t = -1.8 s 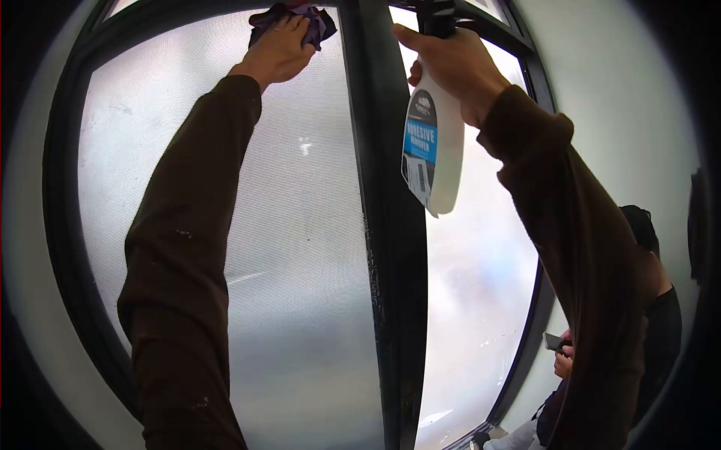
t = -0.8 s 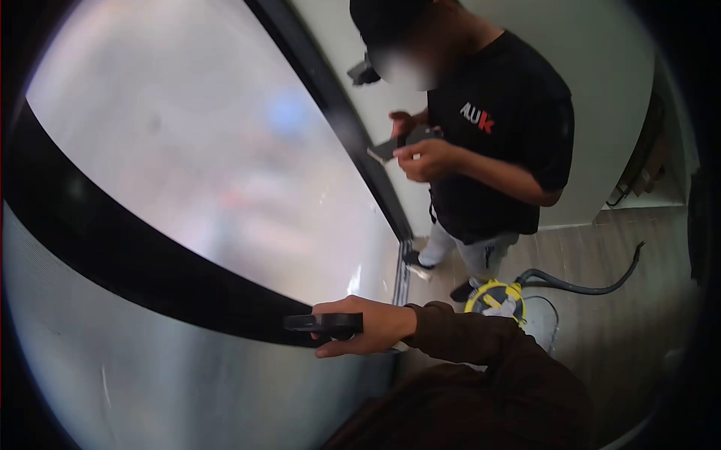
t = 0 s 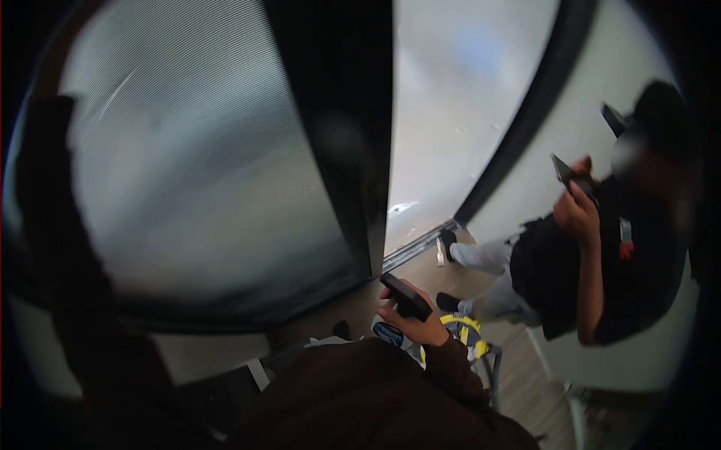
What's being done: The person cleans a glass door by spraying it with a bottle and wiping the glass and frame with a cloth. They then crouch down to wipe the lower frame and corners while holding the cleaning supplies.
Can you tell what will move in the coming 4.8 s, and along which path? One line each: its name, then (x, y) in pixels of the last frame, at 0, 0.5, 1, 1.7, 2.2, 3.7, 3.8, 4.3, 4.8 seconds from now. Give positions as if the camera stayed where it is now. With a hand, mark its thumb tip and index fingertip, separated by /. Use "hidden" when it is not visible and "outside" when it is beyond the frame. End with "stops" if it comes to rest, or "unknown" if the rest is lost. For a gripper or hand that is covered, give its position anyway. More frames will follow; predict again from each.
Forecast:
purple cleaning cloth: hidden (307, 192) (206, 291) (190, 323) (129, 333) (235, 263) (234, 263) (243, 264) (302, 277)
spray bottle with black trigger: (400, 313) (414, 313) (410, 309) (400, 303) (400, 300) (444, 321) (441, 327) (397, 314) (364, 304)
left hand: outside (285, 213)/(304, 187) (216, 268)/(199, 284) (185, 309)/(181, 314) (140, 325)/(135, 324) (264, 261)/(240, 248) (264, 262)/(241, 248) (267, 261)/(244, 251) (318, 267)/(310, 257)
right hand: (376, 314)/(382, 298) (396, 311)/(401, 299) (397, 303)/(398, 292) (385, 303)/(381, 290) (385, 301)/(383, 290) (437, 308)/(444, 304) (436, 312)/(443, 308) (386, 309)/(393, 304) (356, 307)/(361, 305)

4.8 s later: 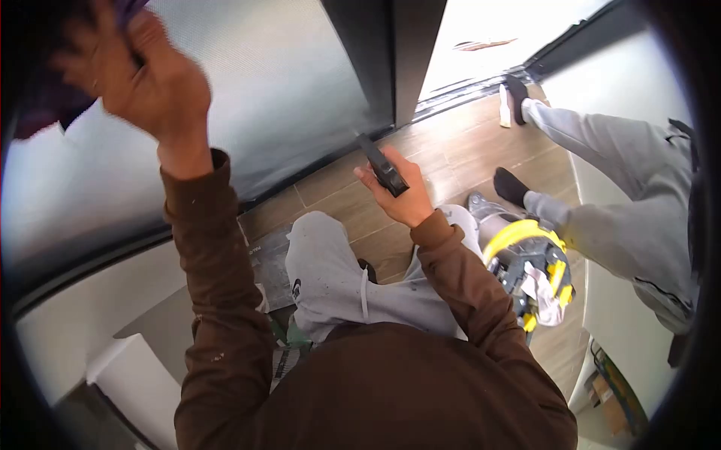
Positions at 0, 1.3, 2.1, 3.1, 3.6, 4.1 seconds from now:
purple cleaning cloth: (62, 79) (244, 193) (163, 230) (161, 248) (144, 267) (110, 278)
spray bottle with black trigger: (383, 166) (343, 194) (356, 198) (237, 266) (190, 289) (306, 217)
right hand: (359, 172)/(374, 168) (327, 200)/(331, 189) (339, 200)/(346, 190) (232, 278)/(230, 264) (191, 299)/(185, 283) (290, 225)/(291, 211)

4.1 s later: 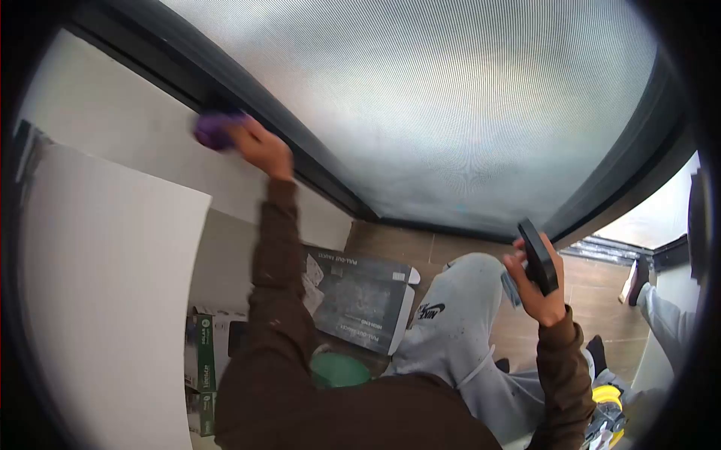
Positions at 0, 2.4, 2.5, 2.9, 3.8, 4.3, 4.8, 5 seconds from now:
purple cleaning cloth: (219, 128) hidden hidden (311, 183) (346, 202) (302, 166) (360, 200) (378, 215)
spray bottle with black trigger: (532, 263) hidden (565, 275) (565, 279) (565, 307) (560, 312) stops

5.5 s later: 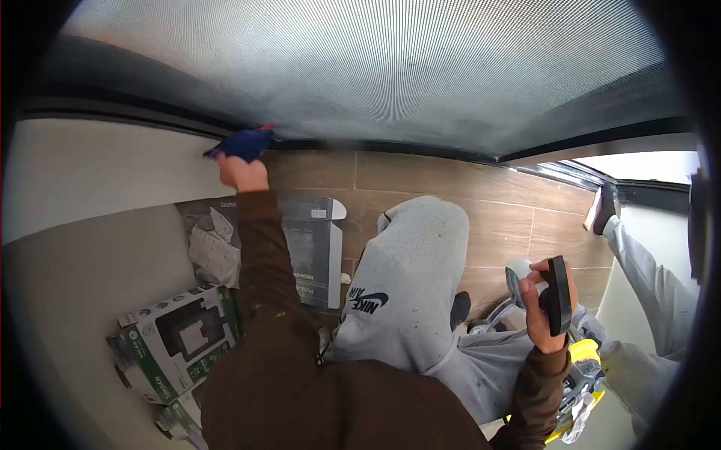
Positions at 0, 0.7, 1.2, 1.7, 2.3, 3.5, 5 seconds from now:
purple cleaning cloth: (242, 144) (284, 150) (319, 172) (274, 139) (286, 145) (325, 146) (222, 136)
spray bottle with black trigger: (545, 292) (533, 289) (368, 179) (461, 199) (553, 283) (546, 281) (535, 294)
black-framed sliding mesh screen door: (372, 56) (372, 56) (372, 56) (372, 56) (372, 56) (394, 47) (368, 36)
left hand: (220, 152)/(229, 143) (276, 144)/(279, 141) (299, 172)/(305, 167) (269, 133)/(277, 132) (286, 143)/(280, 148) (316, 142)/(320, 138) (240, 135)/(250, 134)
right hand: (521, 282)/(538, 266) (505, 281)/(519, 265) (386, 195)/(387, 173) (445, 209)/(453, 186) (531, 274)/(542, 264) (517, 276)/(532, 266) (510, 291)/(524, 279)

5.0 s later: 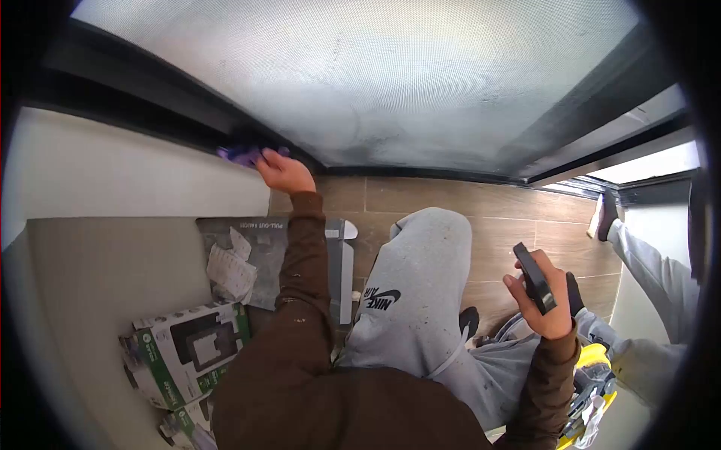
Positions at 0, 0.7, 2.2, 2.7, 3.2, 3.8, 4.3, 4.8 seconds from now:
purple cleaning cloth: (250, 153) (484, 148) (335, 166) (461, 169) (430, 168) (462, 170) (500, 171) (480, 167)
spray bottle with black trigger: (534, 279) (584, 248) (585, 250) (577, 246) (595, 244) (618, 261) (613, 260) (575, 234)
black-framed sliding mesh screen door: (377, 67) (377, 67) (386, 31) (542, 102) (625, 156) stops
left hand: (267, 153)/(275, 154) (462, 165)/(469, 159) (349, 162)/(342, 160) (460, 181)/(461, 175) (432, 179)/(427, 172) (465, 179)/(460, 171) (497, 188)/(500, 180) (475, 184)/(479, 178)
right hand: (511, 279)/(522, 267) (568, 243)/(574, 248) (579, 248)/(588, 246) (570, 250)/(585, 242) (588, 254)/(600, 250) (612, 255)/(618, 260) (608, 256)/(617, 262) (573, 253)/(579, 250)

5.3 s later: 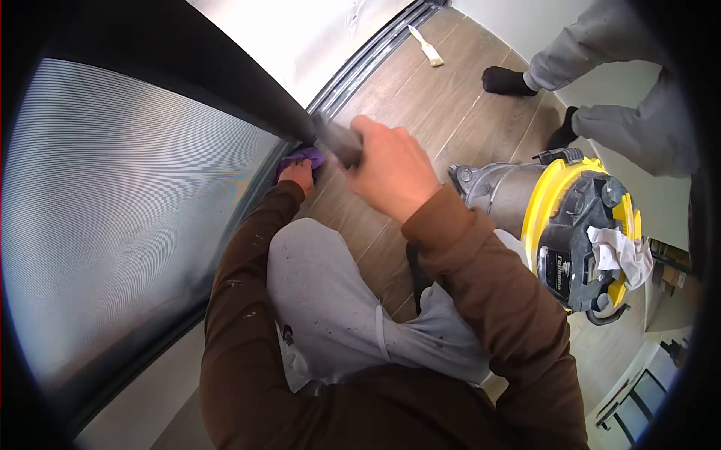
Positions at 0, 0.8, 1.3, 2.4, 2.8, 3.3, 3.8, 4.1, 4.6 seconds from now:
purple cleaning cloth: (302, 159) (295, 152) (248, 136) (305, 148) (309, 146) (307, 155) (299, 163) (307, 128) (266, 123)
spray bottle with black trigger: (339, 141) (333, 130) (344, 105) (320, 128) (326, 123) (320, 128) (334, 121) (334, 126) (322, 117)
left hand: (308, 180)/(306, 170) (294, 143)/(306, 134) (239, 170)/(252, 150) (312, 153)/(305, 152) (304, 156)/(300, 156) (300, 169)/(298, 152) (316, 173)/(314, 171) (338, 141)/(338, 140) (261, 137)/(269, 120)
right hand: (348, 164)/(360, 149) (357, 151)/(362, 132) (342, 125)/(362, 110) (321, 145)/(333, 127) (323, 142)/(340, 127) (325, 146)/(337, 131) (330, 142)/(346, 127) (333, 140)/(350, 126) (324, 135)/(339, 119)

